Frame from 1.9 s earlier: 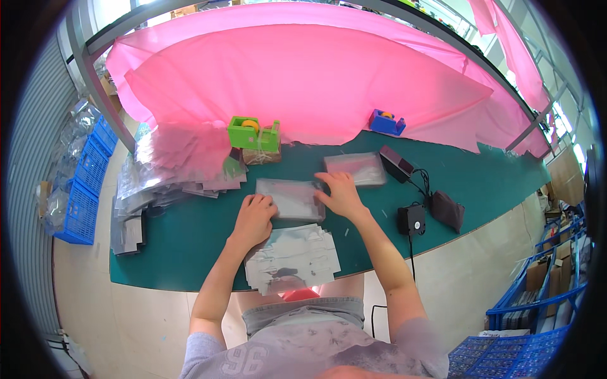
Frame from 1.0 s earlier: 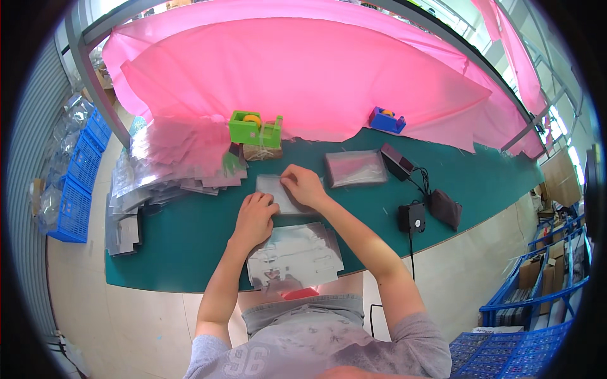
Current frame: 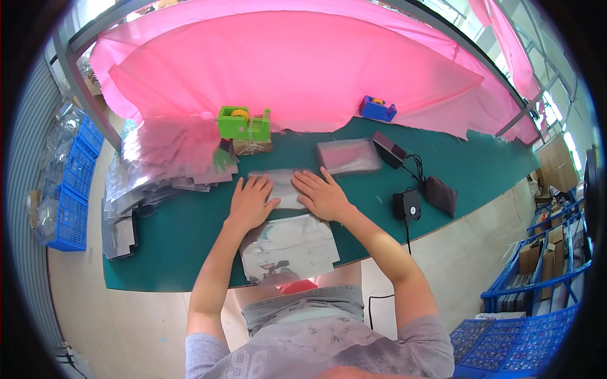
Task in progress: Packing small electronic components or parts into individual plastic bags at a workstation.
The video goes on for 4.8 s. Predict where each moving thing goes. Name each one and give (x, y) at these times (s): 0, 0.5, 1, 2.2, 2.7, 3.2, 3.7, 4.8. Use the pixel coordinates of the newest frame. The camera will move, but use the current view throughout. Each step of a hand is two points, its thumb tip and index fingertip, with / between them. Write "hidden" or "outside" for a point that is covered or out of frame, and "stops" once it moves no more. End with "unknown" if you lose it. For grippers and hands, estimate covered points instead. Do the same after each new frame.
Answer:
clear plastic box blank: (288, 249) (288, 249) (282, 249) (302, 262) (304, 266) (305, 267) (311, 271) (301, 261)
left hand: (276, 201)/(268, 181) (273, 200)/(268, 187) (255, 239)/(255, 229) (318, 265)/(322, 236) (315, 268)/(323, 248) (320, 270)/(320, 259) (311, 278)/(314, 264) (311, 267)/(312, 232)
right hand: (298, 197)/(293, 176) (293, 274)/(276, 248) (299, 278)/(286, 270) (328, 260)/(327, 249) (329, 263)/(329, 255) (333, 262)/(334, 256) (335, 263)/(334, 258) (324, 259)/(317, 234)

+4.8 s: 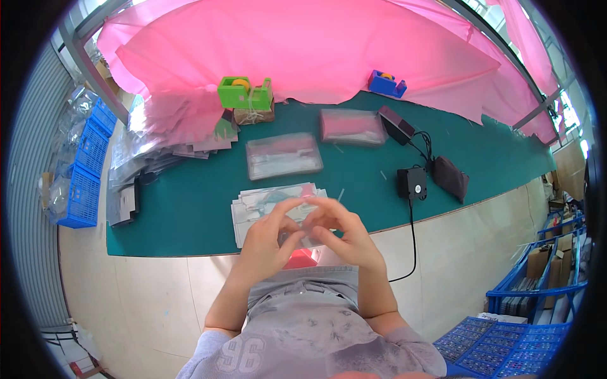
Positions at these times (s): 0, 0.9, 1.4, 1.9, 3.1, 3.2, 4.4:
clear plastic box blank: (291, 230) (299, 235) (300, 238) (308, 235) (329, 235) (329, 235) (293, 225)
left hand: (301, 238)/(303, 200) (312, 237)/(313, 226) (307, 240)/(307, 234) (307, 242)/(307, 236) (298, 251)/(303, 241) (297, 250)/(302, 240) (307, 233)/(310, 196)
right hand: (316, 231)/(308, 203) (320, 229)/(318, 225) (327, 225)/(325, 223) (336, 221)/(334, 220) (367, 209)/(365, 208) (366, 210)/(364, 209) (317, 226)/(314, 202)

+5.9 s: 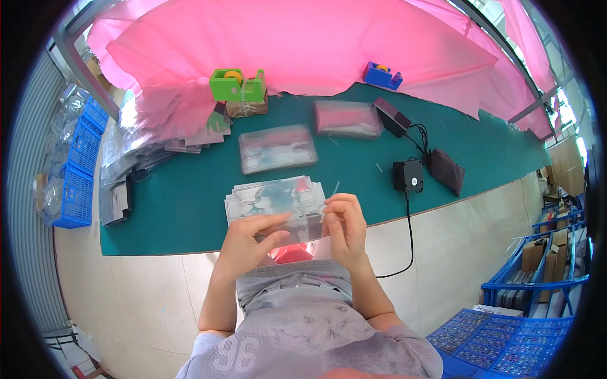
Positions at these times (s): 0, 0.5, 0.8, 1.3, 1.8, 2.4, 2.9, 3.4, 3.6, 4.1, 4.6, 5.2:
clear plastic box blank: (288, 230) (285, 225) (283, 227) (286, 231) (287, 233) (293, 229) (303, 230) (313, 227) (312, 230) (325, 224) (298, 200) (277, 145)
left hand: (282, 237)/(286, 215) (294, 233)/(297, 191) (302, 237)/(301, 199) (300, 235)/(305, 225) (307, 235)/(311, 216) (303, 228)/(305, 219) (306, 242)/(307, 232) (299, 239)/(301, 233) (299, 247)/(303, 237) (289, 238)/(296, 228) (260, 205)/(258, 194) (254, 177)/(256, 163)
right hand: (326, 213)/(322, 212) (304, 222)/(299, 196) (313, 222)/(309, 200) (311, 224)/(305, 219) (316, 220)/(313, 216) (323, 215)/(321, 211) (333, 209)/(332, 205) (346, 205)/(344, 201) (350, 204)/(346, 203) (362, 198)/(359, 195) (343, 189)/(340, 176) (311, 165)/(306, 162)

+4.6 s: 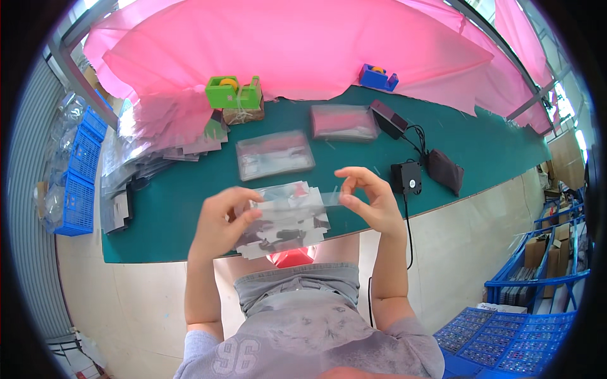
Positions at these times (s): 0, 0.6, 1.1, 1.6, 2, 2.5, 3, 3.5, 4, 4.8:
clear plastic box blank: (294, 207) (274, 151) (273, 152) (274, 157) (276, 160) (275, 158) (275, 158) (274, 152) stops
clear plastic box blank: (280, 223) (280, 223) (280, 223) (280, 223) (280, 223) (280, 223) (280, 223) (280, 223) (276, 217) (283, 236)
left hand: (257, 213)/(255, 202) (252, 184)/(254, 170) (253, 181)/(253, 176) (254, 180)/(259, 177) (256, 185)/(261, 179) (256, 181)/(262, 175) (255, 184)/(261, 177) (262, 178)/(261, 164) (239, 208)/(238, 196) (298, 242)/(289, 198)
right hand: (340, 195)/(336, 182) (308, 170)/(304, 167) (308, 171)/(299, 167) (301, 146)/(296, 128) (284, 146)/(283, 136) (263, 144)/(263, 142) (263, 137)/(263, 134) (271, 209)/(263, 191) (285, 251)/(269, 238) (312, 229)/(302, 214)

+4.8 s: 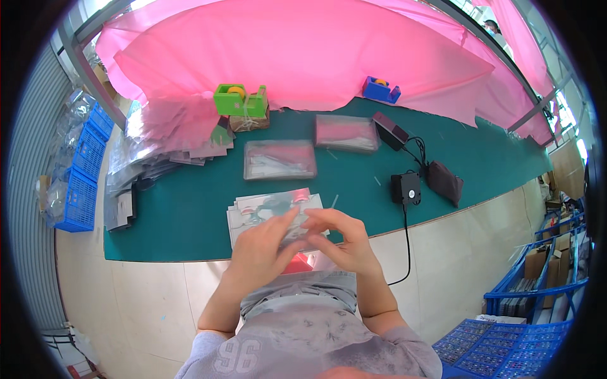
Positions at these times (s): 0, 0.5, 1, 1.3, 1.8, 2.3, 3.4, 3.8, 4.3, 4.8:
clear plastic box blank: (287, 232) (288, 237) (291, 237) (296, 242) (285, 234) (286, 231) (296, 236) (298, 238) (306, 238) (316, 234)
left hand: (300, 245)/(293, 203) (302, 238)/(306, 220) (296, 247)/(296, 234) (290, 251)/(291, 237) (287, 244)/(288, 200) (304, 242)/(306, 206) (297, 244)/(297, 224) (297, 244)/(298, 225) (299, 248)/(303, 229) (293, 249)/(298, 230)
right hand: (314, 233)/(305, 217) (310, 231)/(307, 224) (322, 231)/(321, 228) (330, 231)/(328, 227) (323, 236)/(316, 219) (314, 231)/(311, 206) (327, 219)/(323, 215) (329, 219)/(328, 215) (339, 216)/(335, 213) (355, 206)/(351, 203)

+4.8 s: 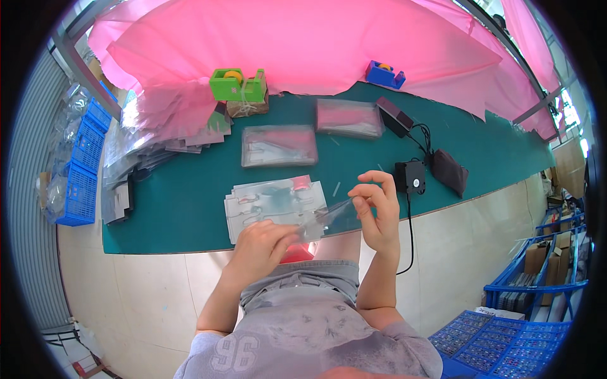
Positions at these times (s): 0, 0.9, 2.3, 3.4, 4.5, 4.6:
clear plastic box blank: (316, 225) (301, 219) (287, 226) (284, 221) (289, 217) (288, 217)
left hand: (292, 240)/(297, 220) (271, 218)/(275, 215) (292, 227)/(285, 225) (303, 230)/(301, 190) (303, 230)/(296, 198) (299, 230)/(292, 197)
right hand: (356, 196)/(352, 193) (347, 211)/(344, 196) (321, 211)/(319, 207) (318, 219)/(311, 194) (333, 210)/(329, 198) (332, 210)/(328, 196)

